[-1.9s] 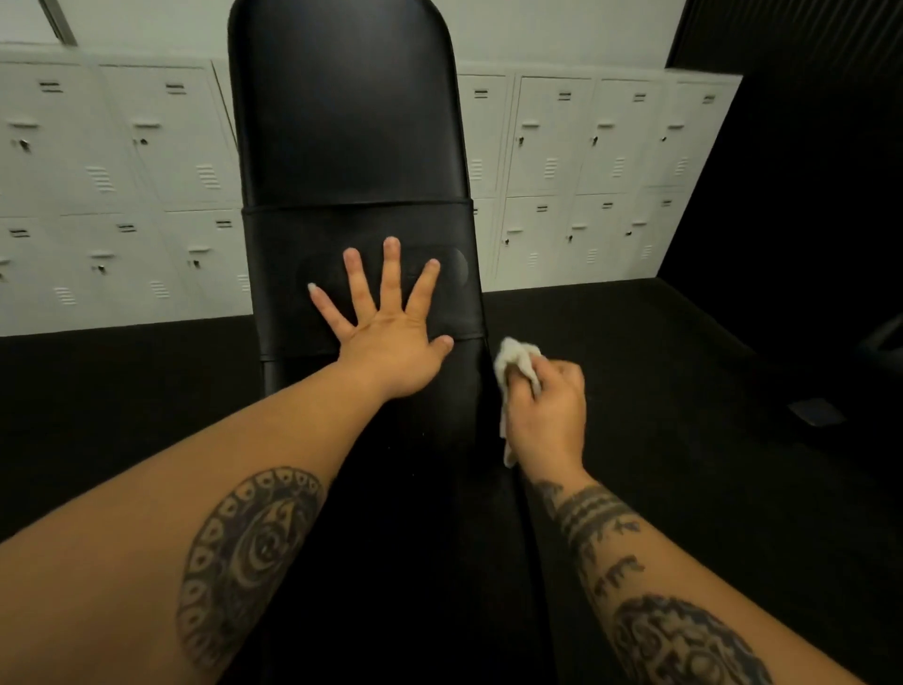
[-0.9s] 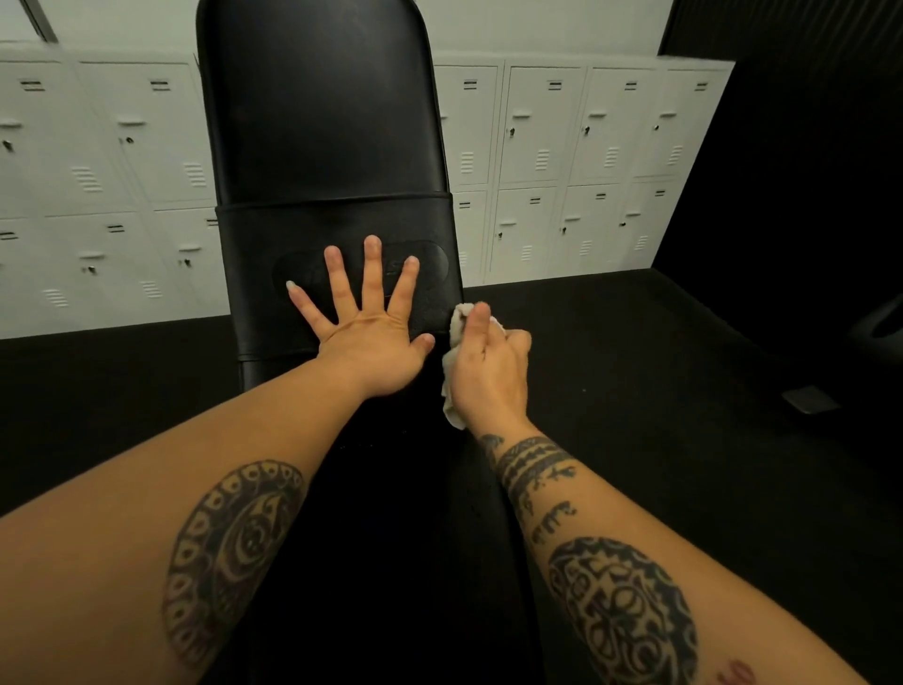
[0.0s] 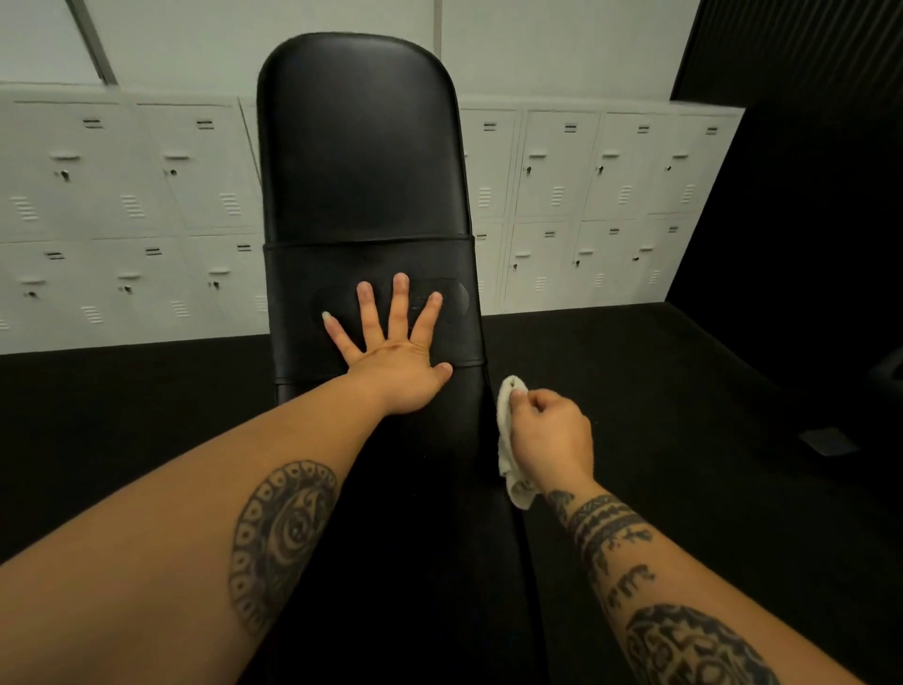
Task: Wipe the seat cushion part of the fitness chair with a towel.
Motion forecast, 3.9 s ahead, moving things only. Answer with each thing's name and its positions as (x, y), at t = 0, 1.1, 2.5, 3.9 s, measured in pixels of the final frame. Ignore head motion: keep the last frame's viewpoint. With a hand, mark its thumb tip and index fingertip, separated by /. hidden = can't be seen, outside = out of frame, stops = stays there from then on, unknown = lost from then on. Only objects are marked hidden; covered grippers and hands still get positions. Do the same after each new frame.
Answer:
small white towel: (511, 438) (290, 369) (265, 501) (372, 390)
left hand: (451, 366)/(436, 294) (286, 373)/(254, 339) (274, 474)/(260, 480) (308, 360)/(250, 314)
right hand: (517, 386)/(512, 415) (440, 341)/(486, 301) (443, 347)/(488, 305) (371, 400)/(374, 389)

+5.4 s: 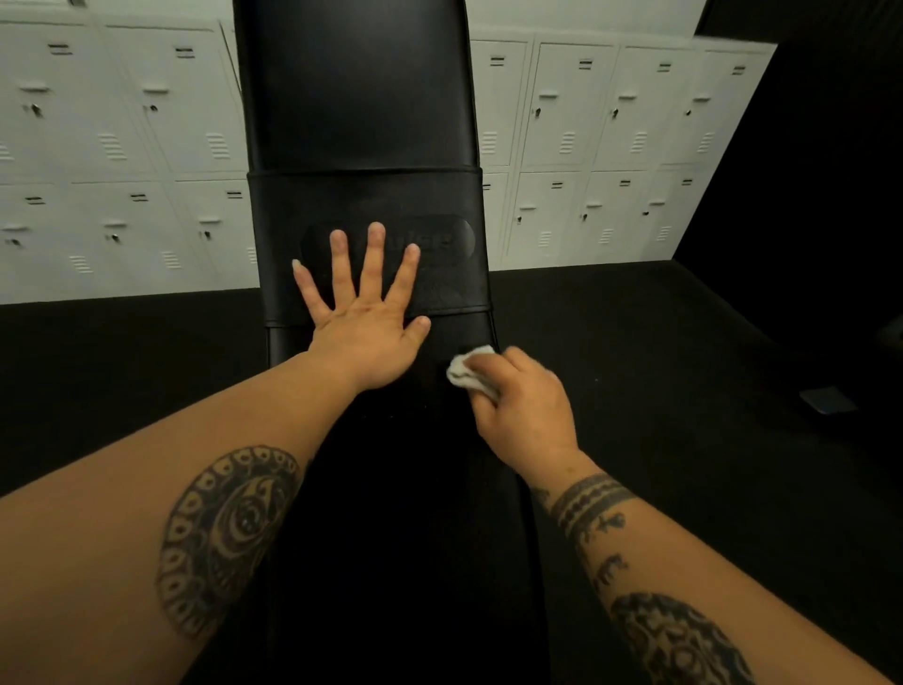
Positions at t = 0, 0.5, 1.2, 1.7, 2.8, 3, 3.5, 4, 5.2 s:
small white towel: (473, 371) (474, 388) (459, 350) (458, 348) (396, 382) (458, 348) (460, 369) (473, 327) (501, 428)
left hand: (430, 318)/(410, 244) (430, 321)/(412, 247) (430, 318)/(411, 243) (427, 313)/(408, 241) (338, 371)/(336, 321) (366, 360)/(363, 312) (402, 379)/(363, 322) (449, 367)/(457, 314) (467, 387)/(453, 317)
right hand: (474, 389)/(470, 367) (478, 408)/(472, 380) (463, 371)/(458, 344) (457, 359)/(451, 336) (399, 393)/(386, 371) (464, 357)/(455, 333) (463, 377)/(463, 349) (477, 333)/(478, 308) (506, 446)/(499, 407)

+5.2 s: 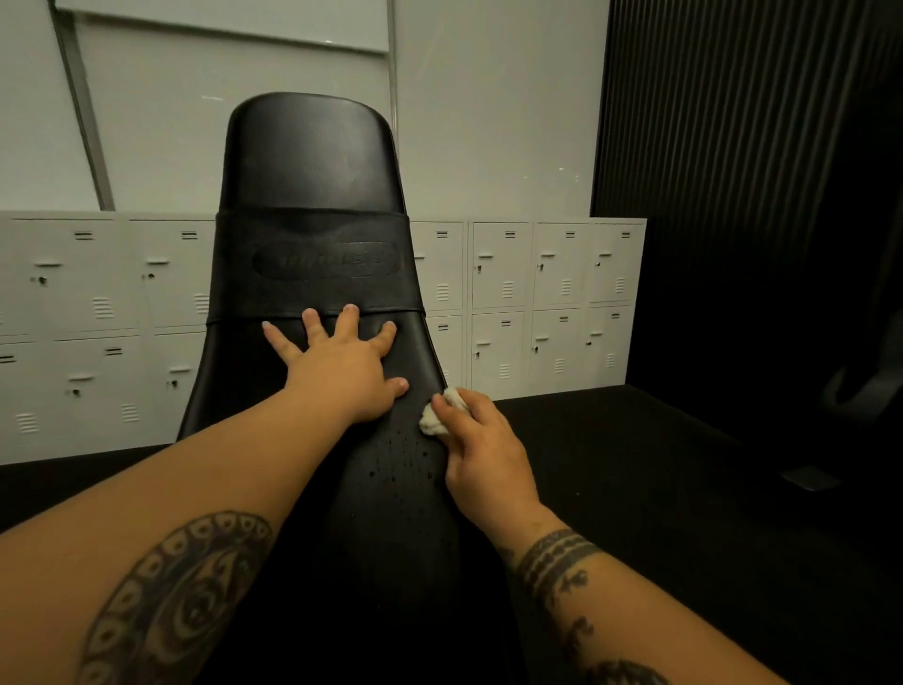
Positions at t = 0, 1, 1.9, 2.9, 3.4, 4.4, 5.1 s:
small white towel: (440, 414) (461, 430) (465, 454) (432, 411) (423, 429) (448, 484) (445, 539)
left hand: (403, 377)/(387, 316) (416, 420)/(426, 355) (415, 457)/(431, 388) (374, 434)/(369, 356) (376, 435)/(369, 356) (247, 432)/(194, 442) (257, 443)/(189, 431)
right hand: (447, 434)/(436, 391) (469, 444)/(450, 416) (471, 473)/(458, 442) (445, 417)/(429, 405) (436, 437)/(417, 420) (454, 489)/(448, 469) (454, 552)/(444, 528)

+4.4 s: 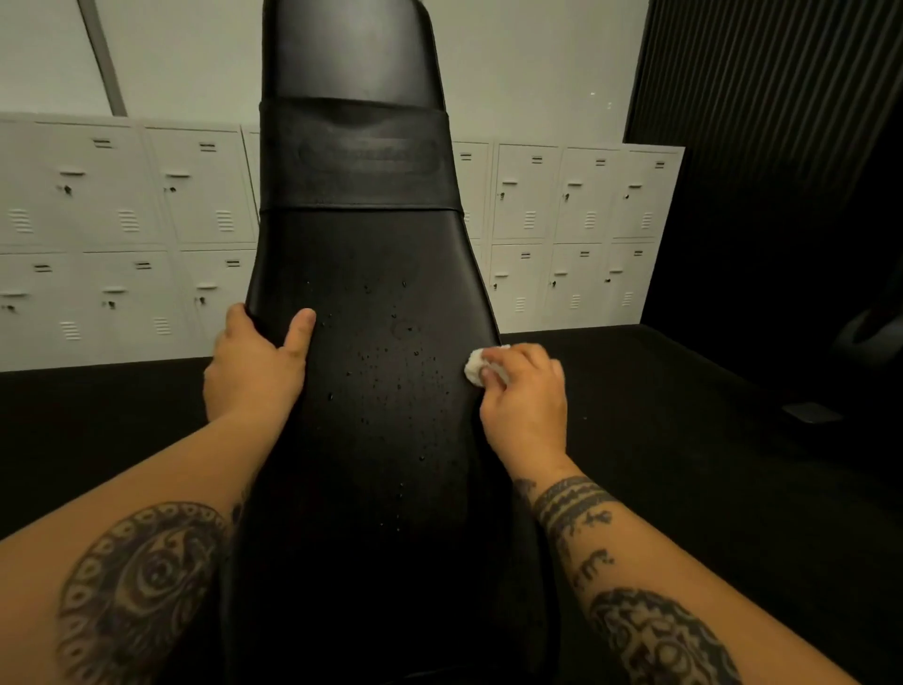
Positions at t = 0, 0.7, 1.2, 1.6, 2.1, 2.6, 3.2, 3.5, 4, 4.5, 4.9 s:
small white towel: (484, 366) (480, 410) (492, 389) (480, 434) (476, 437) (488, 481) (486, 440) (377, 413) (182, 288) (266, 236) (258, 284)
left hand: (307, 308)/(257, 319) (317, 317)/(252, 308) (318, 318)/(259, 323) (317, 319)/(259, 325) (316, 320)/(255, 326) (323, 325)/(264, 278) (505, 399)/(507, 393) (389, 352)/(392, 350) (131, 238)/(130, 252) (298, 238)/(277, 217) (272, 298)/(258, 261)
right hand: (490, 370)/(484, 353) (488, 421)/(479, 402) (498, 391)/(492, 376) (486, 439)/(477, 422) (482, 454)/(469, 433) (502, 500)/(485, 484) (489, 389)/(501, 377) (394, 370)/(402, 352) (401, 393)/(407, 369) (490, 357)/(509, 335) (490, 358)/(509, 336)

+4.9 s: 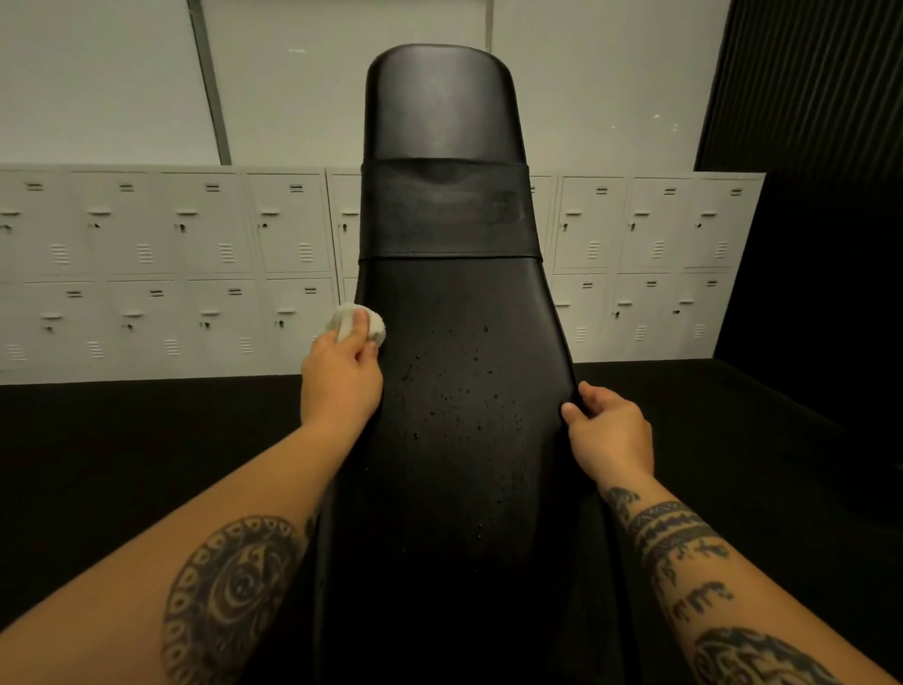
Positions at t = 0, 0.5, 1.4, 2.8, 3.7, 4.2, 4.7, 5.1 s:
small white towel: (356, 326) (451, 280) (417, 280) (491, 308) (439, 318) (465, 378) (480, 409) (493, 423)
left hand: (367, 340)/(356, 305) (496, 316)/(502, 288) (464, 290)/(455, 276) (356, 353)/(337, 328) (351, 356)/(338, 329) (361, 360)/(343, 305) (401, 371)/(408, 325) (397, 374)/(408, 323)
right hand: (568, 403)/(586, 381) (570, 401)/(587, 376) (570, 403)/(587, 378) (504, 317)/(495, 291) (448, 331)/(429, 309) (472, 378)/(463, 369) (486, 412)/(469, 393) (500, 423)/(485, 413)

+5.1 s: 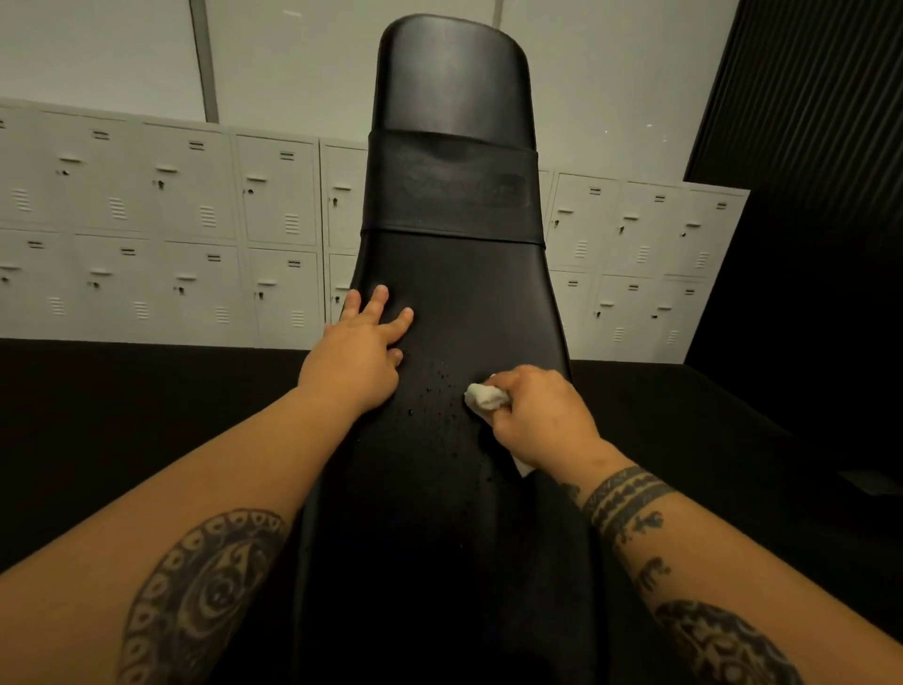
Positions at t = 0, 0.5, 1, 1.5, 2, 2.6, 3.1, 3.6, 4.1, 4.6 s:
small white towel: (488, 404) (483, 428) (313, 357) (353, 328) (364, 296) (408, 340) (423, 381) (425, 376) (427, 357) (373, 323)
left hand: (394, 349)/(408, 299) (393, 353)/(408, 306) (315, 319)/(308, 300) (367, 343)/(360, 310) (381, 301)/(371, 276) (431, 359)/(437, 327) (438, 414)/(455, 377) (443, 399)/(460, 366) (447, 373)/(454, 342) (384, 340)/(379, 308)
right hand: (495, 404)/(481, 394) (488, 413)/(484, 418) (425, 330)/(379, 352) (545, 377)/(547, 362) (548, 385)/(571, 356) stops

